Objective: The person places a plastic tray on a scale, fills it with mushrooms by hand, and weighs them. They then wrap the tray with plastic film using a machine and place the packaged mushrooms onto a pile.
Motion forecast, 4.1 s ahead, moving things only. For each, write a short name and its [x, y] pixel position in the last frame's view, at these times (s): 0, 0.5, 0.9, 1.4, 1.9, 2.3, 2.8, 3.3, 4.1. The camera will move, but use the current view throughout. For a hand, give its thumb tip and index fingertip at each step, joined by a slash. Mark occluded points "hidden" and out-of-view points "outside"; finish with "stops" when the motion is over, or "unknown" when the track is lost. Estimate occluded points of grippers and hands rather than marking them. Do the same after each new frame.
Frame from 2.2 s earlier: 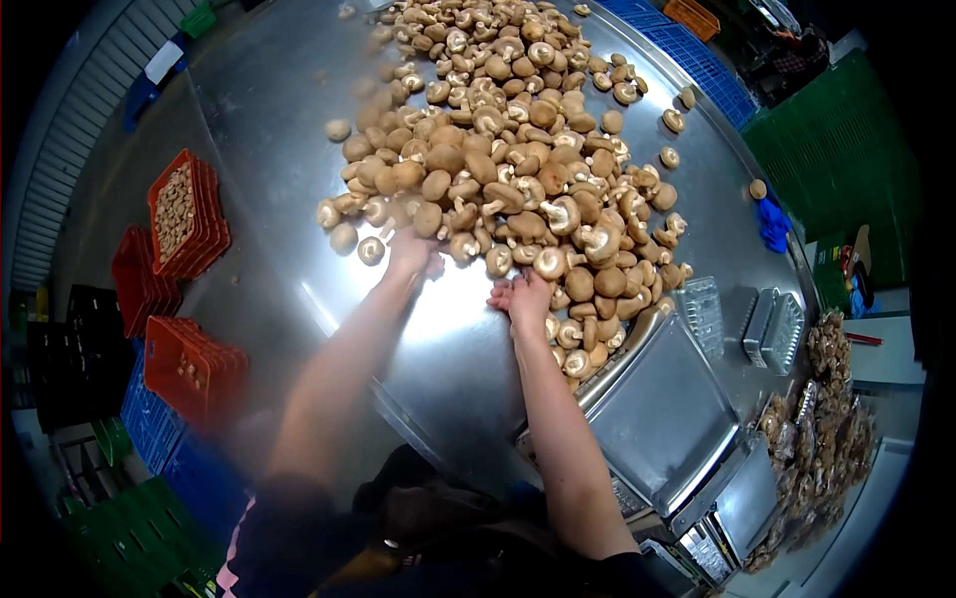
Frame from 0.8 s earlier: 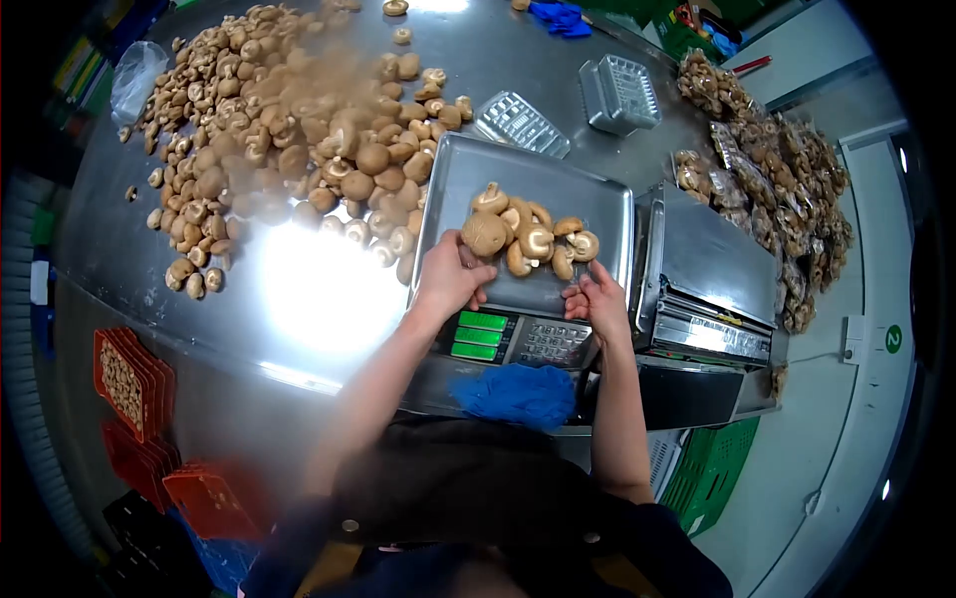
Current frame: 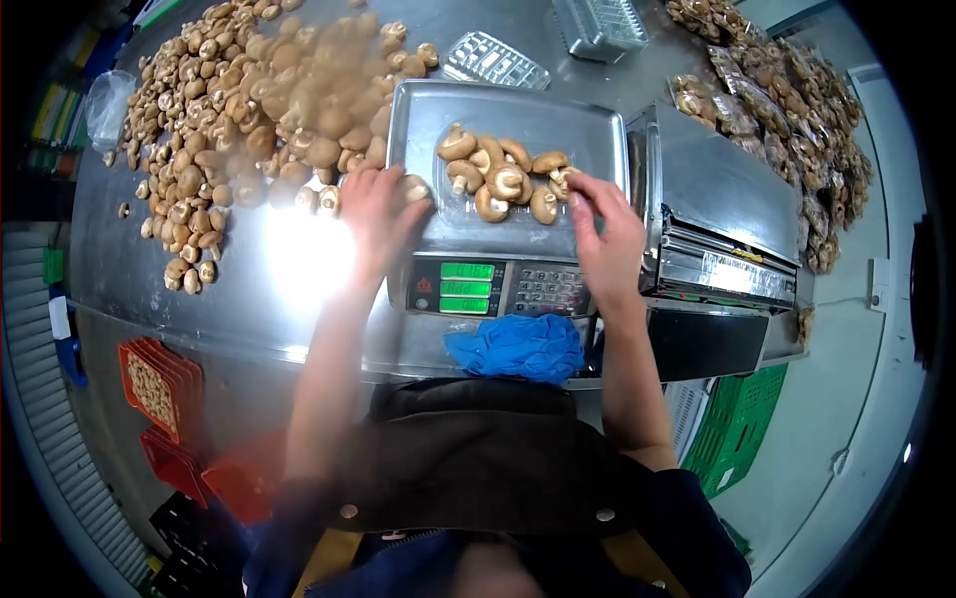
small brown mushroom: hidden hidden hidden hidden [589, 208] [584, 239] [540, 257] hidden hidden
large brown mushroom: [412, 190] [577, 179] [549, 167] [549, 167] [549, 167] [549, 167] [549, 167] [549, 167] [557, 165]
left hand: [418, 200]/[399, 168] [490, 202]/[456, 138] [476, 198]/[450, 142] [327, 297]/[309, 270] [481, 191]/[467, 144] [501, 201]/[520, 151] [495, 208]/[534, 164] [393, 297]/[396, 285] [444, 196]/[438, 165]
right hand: [578, 199]/[576, 178] [566, 195]/[584, 155] [547, 194]/[561, 153] [520, 204]/[490, 180] [589, 222]/[607, 190] [589, 253]/[604, 223] [543, 276]/[558, 237] [484, 333]/[492, 286] [581, 215]/[584, 184]

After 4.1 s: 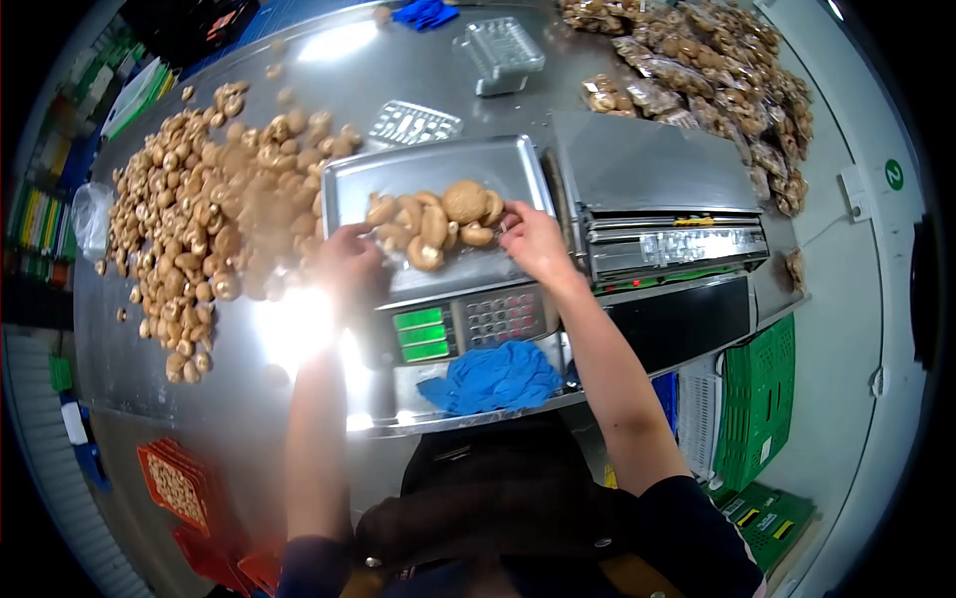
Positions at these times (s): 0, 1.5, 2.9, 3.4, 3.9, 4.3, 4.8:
clear plastic tray of mushrooms: [436, 224] [695, 173] [686, 331] [649, 410] [695, 437] [663, 401] [848, 97]
large brown mushroom: [465, 200] [711, 162] [712, 323] [676, 399] hidden hidden hidden
left hand: [374, 255]/[366, 230] [649, 250]/[658, 243] [628, 315]/[631, 340] [639, 398]/[638, 405] [732, 400]/[723, 393] [633, 396]/[644, 395] [677, 343]/[680, 343]
right hand: [503, 238]/[500, 210] [760, 246]/[754, 240] [737, 298]/[737, 317] [658, 391]/[653, 395] [675, 377]/[671, 374] [714, 370]/[693, 372] [844, 146]/[830, 129]

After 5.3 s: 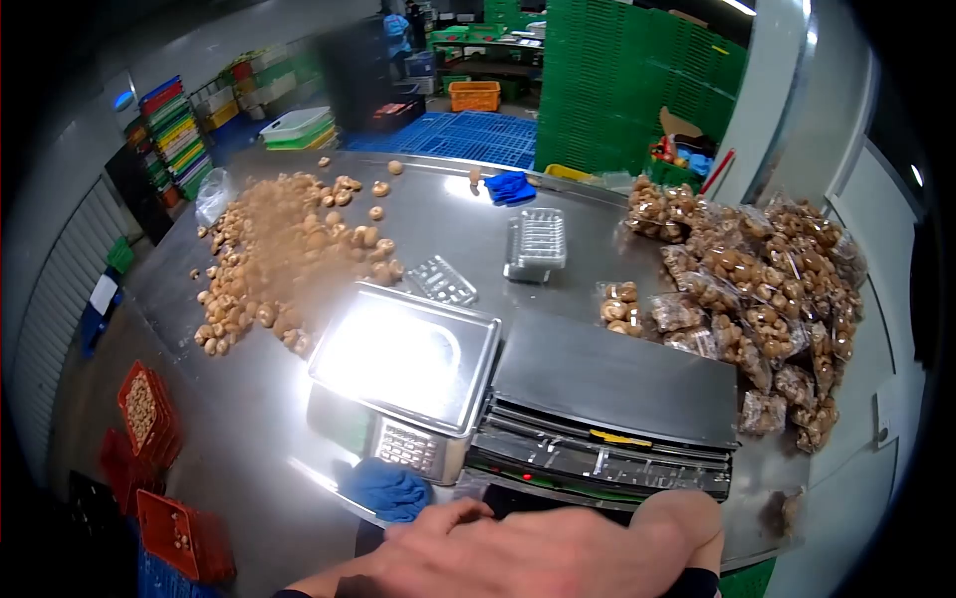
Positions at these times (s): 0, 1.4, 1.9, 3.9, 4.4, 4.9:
heap of loose mushrooms: [284, 254] [284, 254] [264, 255] hidden [273, 287] [284, 299]
left hand: [492, 525]/[495, 515] [201, 318]/[197, 311] [240, 311]/[241, 301] unknown
right hand: outside/[400, 561] [352, 227]/[366, 223] [285, 266]/[302, 252] unknown

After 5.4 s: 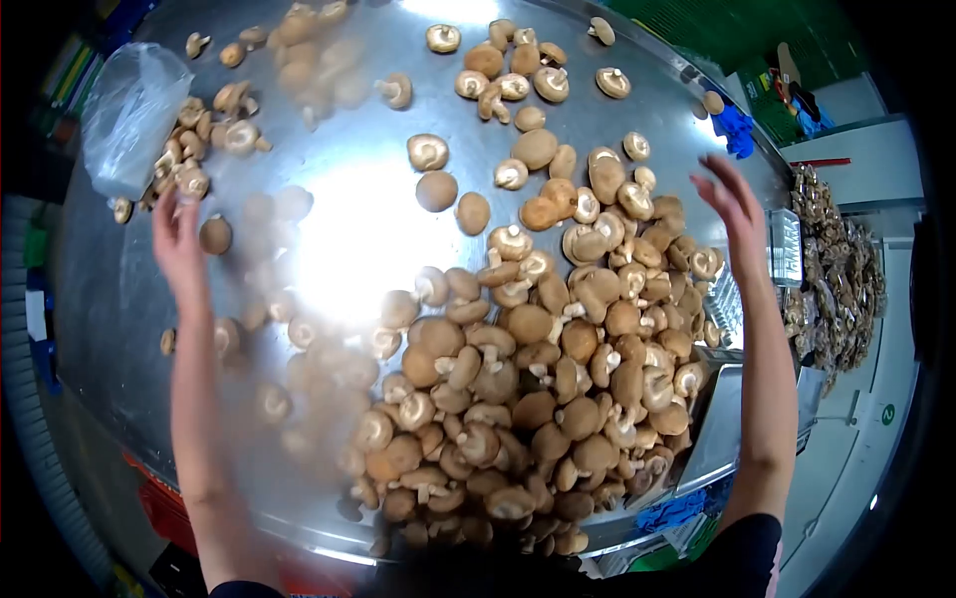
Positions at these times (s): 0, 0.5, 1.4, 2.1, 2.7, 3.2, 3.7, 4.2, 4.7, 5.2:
clear plastic tray of mushrooms: hidden hidden hidden hidden hidden hidden hidden [801, 308] [646, 562] [589, 543]
heap of loose mushrooms: [530, 359] [484, 335] [565, 396] [539, 371] [539, 371] [554, 375] [562, 380] [570, 383] [556, 416] [556, 416]
empty clear plastic tray: [724, 306] [724, 306] [724, 306] [725, 302] [717, 302] [743, 319] [724, 294] stops
left hand: [191, 202]/[177, 191] [284, 102]/[267, 90] [541, 499]/[557, 479] [522, 571]/[518, 576] [613, 535]/[593, 531] [605, 510]/[588, 510] [626, 495]/[609, 497] [609, 490]/[593, 482] [611, 565]/[611, 563] [550, 557]/[544, 539]
right hand: [717, 186]/[708, 163] [469, 41]/[481, 32] [624, 519]/[627, 500] [728, 336]/[743, 297] [727, 324]/[744, 284] [760, 332]/[770, 304] [732, 310]/[752, 270] [800, 298]/[801, 282] [663, 537]/[656, 520] [617, 526]/[606, 513]

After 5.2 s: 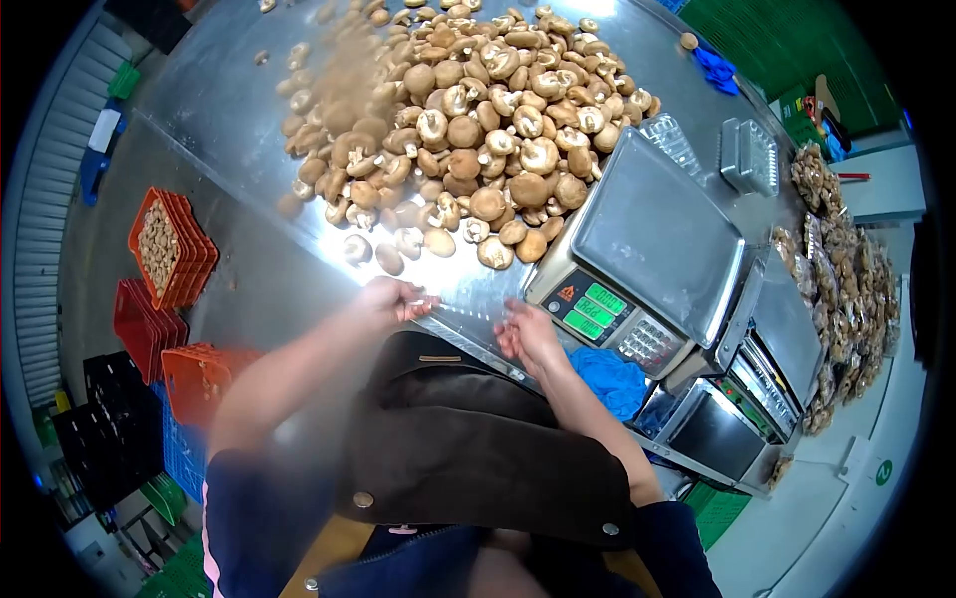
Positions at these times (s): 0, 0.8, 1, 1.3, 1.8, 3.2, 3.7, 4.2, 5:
clear plastic tray of mushrooms: [465, 299] [454, 243] [448, 248] [492, 229] [665, 251] [670, 261] [670, 261] [670, 261] [784, 330]
left hand: [415, 297]/[423, 287] [399, 242]/[405, 231] [394, 265]/[398, 237] [434, 242]/[440, 216] [616, 254]/[622, 222] [538, 314]/[543, 291] [405, 267]/[402, 251] [593, 225]/[598, 207] [769, 321]/[767, 300]
right hand: [510, 315]/[503, 303] [498, 261]/[498, 243] [499, 269]/[500, 248] [553, 266]/[557, 242] [693, 300]/[697, 284] [556, 333]/[557, 315] [440, 368]/[438, 360] [708, 318]/[714, 305] [798, 351]/[801, 330]

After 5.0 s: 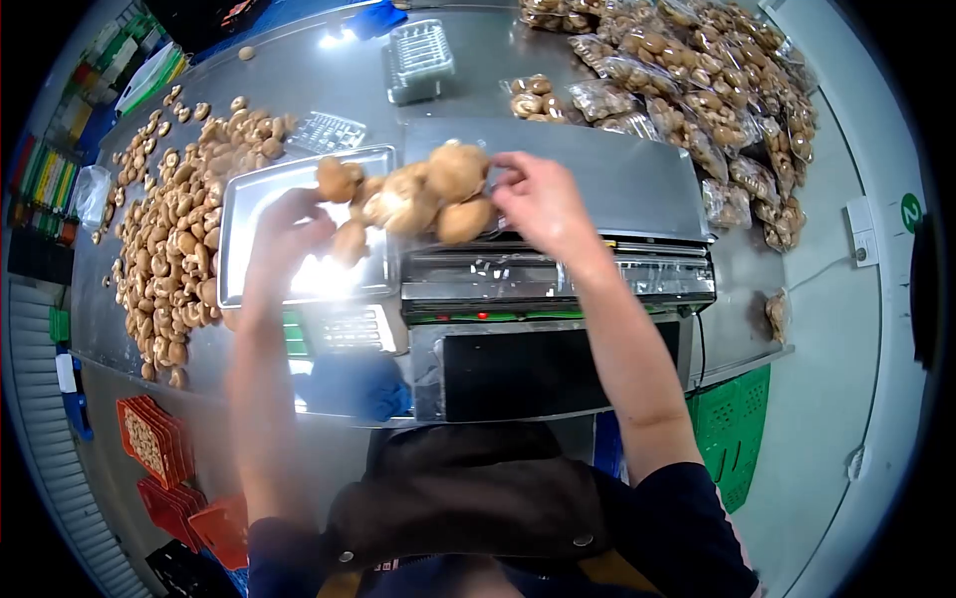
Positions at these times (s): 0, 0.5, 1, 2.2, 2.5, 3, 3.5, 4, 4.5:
clear plastic tray of mushrooms: [408, 202] [597, 189] [599, 187] [574, 365] [544, 384] [452, 456] [412, 538] [416, 510] [813, 79]
left hand: [326, 228]/[333, 205] [536, 186]/[530, 170] [493, 275]/[526, 258] [521, 357]/[505, 352] [470, 345]/[454, 363] [388, 432]/[388, 437] [407, 518]/[430, 479] [433, 485]/[458, 491] [275, 387]/[277, 377]
right hand: [501, 194]/[492, 164] [656, 201]/[645, 178] [683, 273]/[670, 258] [641, 337]/[640, 338] [625, 360]/[626, 372] [509, 451]/[516, 439] [400, 508]/[393, 503] [475, 533]/[438, 471] [793, 182]/[776, 154]

